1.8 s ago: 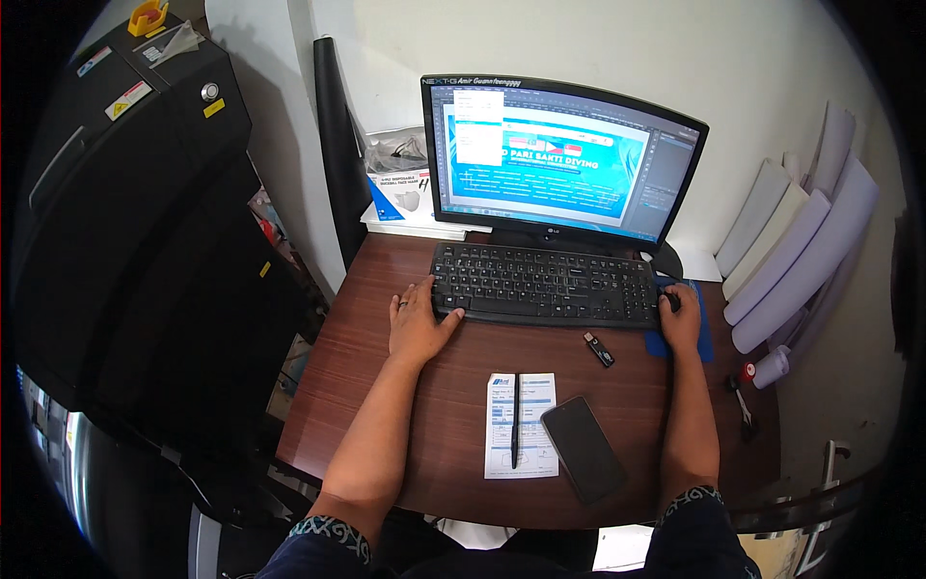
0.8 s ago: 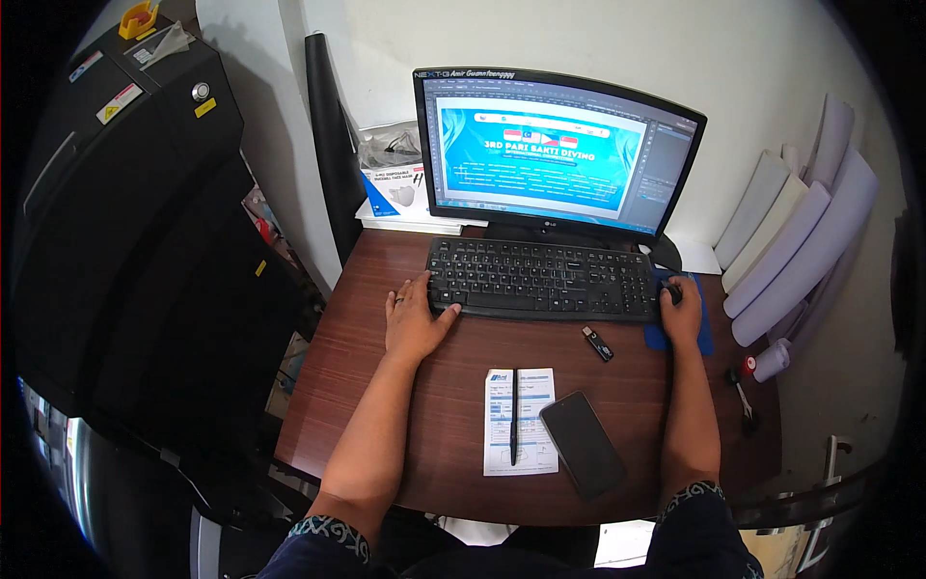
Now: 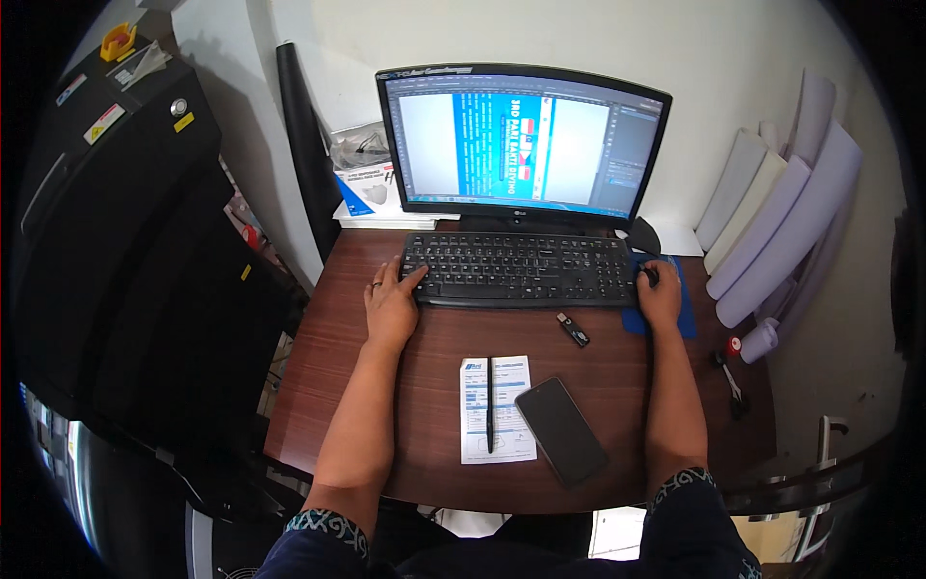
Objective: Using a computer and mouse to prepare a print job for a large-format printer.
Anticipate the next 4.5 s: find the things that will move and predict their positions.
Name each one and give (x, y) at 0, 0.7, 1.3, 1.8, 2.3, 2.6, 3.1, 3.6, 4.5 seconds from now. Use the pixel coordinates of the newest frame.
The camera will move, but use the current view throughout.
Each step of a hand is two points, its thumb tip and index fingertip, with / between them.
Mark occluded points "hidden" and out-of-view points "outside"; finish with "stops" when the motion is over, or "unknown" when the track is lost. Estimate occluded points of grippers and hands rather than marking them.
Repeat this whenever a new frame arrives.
left hand: (406, 291)/(419, 265) (472, 306)/(473, 267) (410, 287)/(382, 258) (421, 291)/(393, 260) (440, 300)/(395, 262) (438, 301)/(395, 263) (437, 299)/(395, 263) (429, 292)/(412, 259) (430, 287)/(405, 250)
right hand: (644, 276)/(649, 266) (640, 274)/(648, 264) (641, 277)/(648, 266) (645, 278)/(650, 268) (644, 275)/(651, 267) (645, 274)/(651, 267) (643, 274)/(651, 266) (642, 274)/(655, 261) (578, 264)/(576, 257)

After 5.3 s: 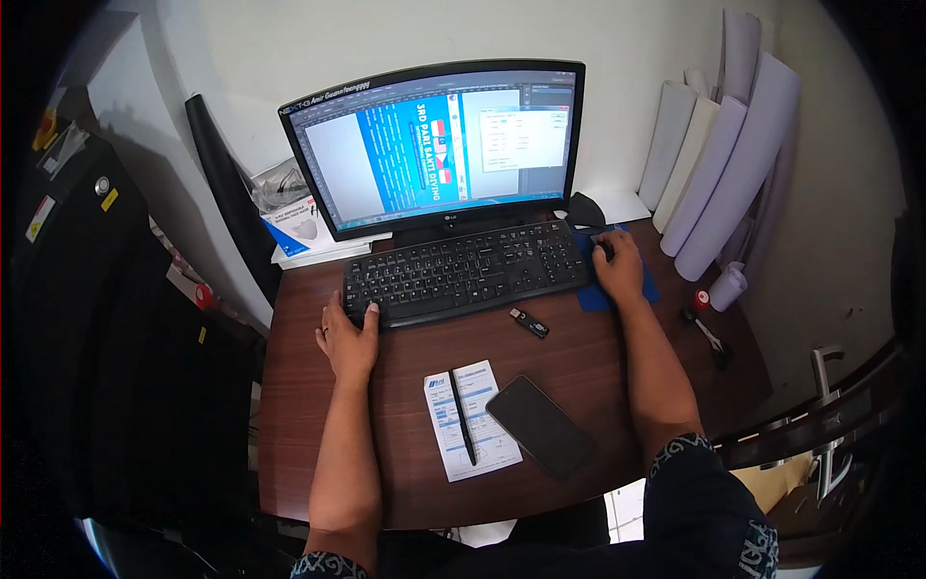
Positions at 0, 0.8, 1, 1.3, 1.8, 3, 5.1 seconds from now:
left hand: (372, 310)/(334, 294) (372, 311)/(337, 293) (375, 311)/(338, 293) (377, 311)/(338, 294) (384, 311)/(341, 293) (401, 318)/(346, 293) (359, 303)/(333, 291)

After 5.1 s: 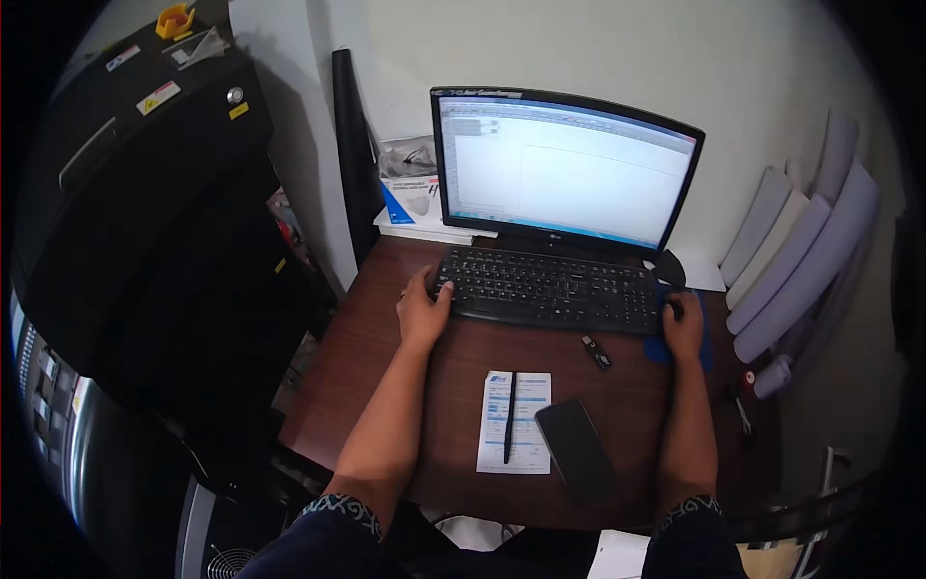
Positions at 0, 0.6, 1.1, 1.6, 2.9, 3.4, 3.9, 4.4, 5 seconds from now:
left hand: (444, 287)/(422, 269) (458, 295)/(436, 273) (476, 305)/(437, 273) (481, 311)/(440, 273) (472, 312)/(423, 265) (478, 315)/(430, 264) stops
right hand: (667, 306)/(672, 296) (669, 305)/(673, 294) (671, 308)/(674, 297) (671, 309)/(674, 297) (653, 307)/(656, 298) (639, 322)/(636, 316) (648, 313)/(643, 304) (639, 320)/(633, 313) (671, 304)/(675, 296)

